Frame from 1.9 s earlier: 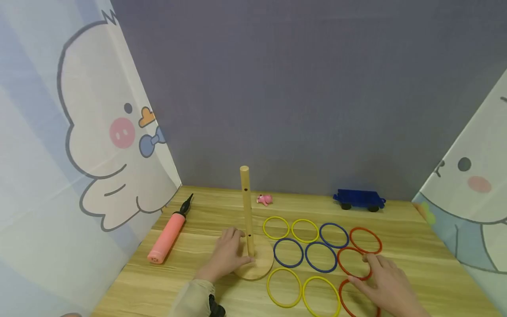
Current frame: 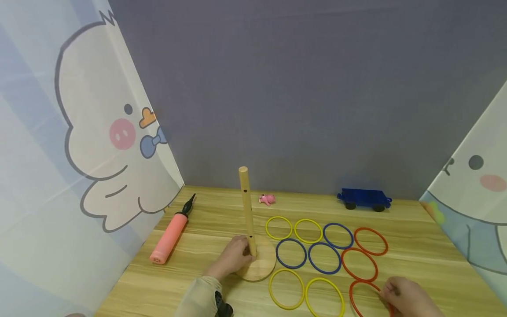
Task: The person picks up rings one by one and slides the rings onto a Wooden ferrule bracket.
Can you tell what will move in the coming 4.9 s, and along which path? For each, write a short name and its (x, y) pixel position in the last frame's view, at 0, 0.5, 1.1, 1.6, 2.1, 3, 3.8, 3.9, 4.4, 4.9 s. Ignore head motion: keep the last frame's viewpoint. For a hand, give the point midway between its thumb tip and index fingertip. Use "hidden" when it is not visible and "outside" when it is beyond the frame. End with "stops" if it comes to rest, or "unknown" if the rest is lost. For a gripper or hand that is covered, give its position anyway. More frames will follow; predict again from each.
red plastic ring: (371, 302) (357, 286) (342, 266) (329, 252) (317, 241) (302, 216) (281, 198) (278, 196) (264, 187) (255, 182)
right hand: (388, 303) (374, 283) (358, 261) (347, 246) (335, 234) (321, 208) (301, 189) (297, 185) (284, 179) (275, 174)

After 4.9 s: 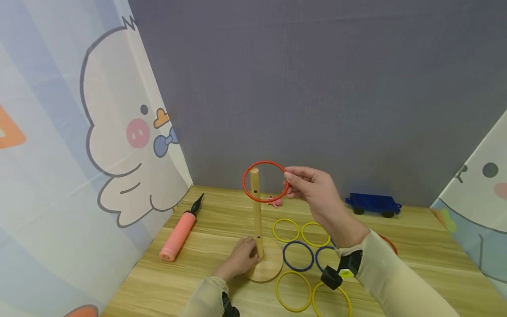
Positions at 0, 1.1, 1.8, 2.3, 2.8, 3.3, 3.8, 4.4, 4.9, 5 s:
red plastic ring: (265, 181) (269, 209) (269, 224) (270, 234) (269, 242) (268, 249) (268, 254) (263, 256) stops
right hand: (285, 174) (285, 204) (284, 220) (284, 231) (284, 240) (283, 247) (281, 251) (274, 254) stops

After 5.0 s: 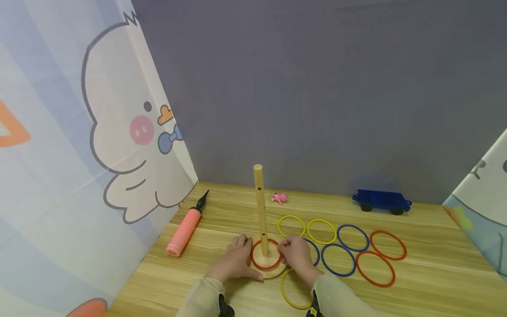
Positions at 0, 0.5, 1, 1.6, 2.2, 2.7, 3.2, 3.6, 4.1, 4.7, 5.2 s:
yellow plastic ring: (337, 301) (337, 301) (337, 301) (337, 301) (337, 301) (338, 302) (342, 306) (337, 294) (326, 273) (311, 247) (305, 227)
right hand: (278, 254) (280, 252) (297, 256) (328, 273) (357, 298) (356, 305) (358, 306) (357, 299) (344, 275) (331, 245) (326, 225)

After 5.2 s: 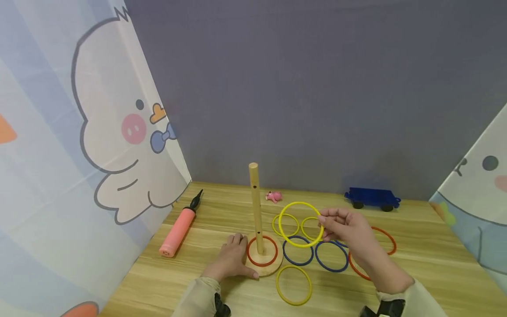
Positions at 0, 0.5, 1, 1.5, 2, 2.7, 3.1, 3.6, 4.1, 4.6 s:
yellow plastic ring: (301, 225) (294, 214) (284, 206) (272, 194) (265, 183) (261, 185) (265, 199) (268, 210) (269, 217) (267, 226)
right hand: (321, 222) (314, 210) (304, 199) (293, 186) (286, 175) (281, 179) (283, 193) (285, 206) (285, 214) (282, 224)

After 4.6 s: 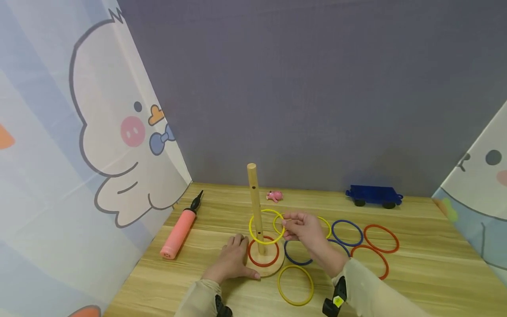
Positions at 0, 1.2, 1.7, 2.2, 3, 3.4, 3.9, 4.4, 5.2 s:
yellow plastic ring: (267, 226) (265, 248) (264, 249) stops
right hand: (283, 224) (277, 244) (277, 249) (283, 249) (329, 255) (358, 260) (388, 259) (392, 268) (392, 272)

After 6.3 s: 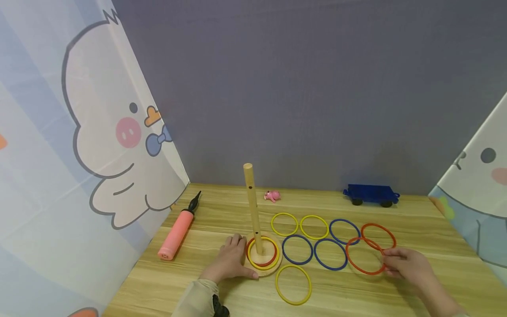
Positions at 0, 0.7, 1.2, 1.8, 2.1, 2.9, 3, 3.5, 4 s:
red plastic ring: (365, 255) (350, 251) (339, 248) (329, 244) (323, 242) (304, 240) (302, 240) (295, 241) (288, 236)
right hand: (388, 264) (371, 256) (359, 252) (348, 244) (342, 243) (323, 239) (321, 239) (313, 239) (307, 233)

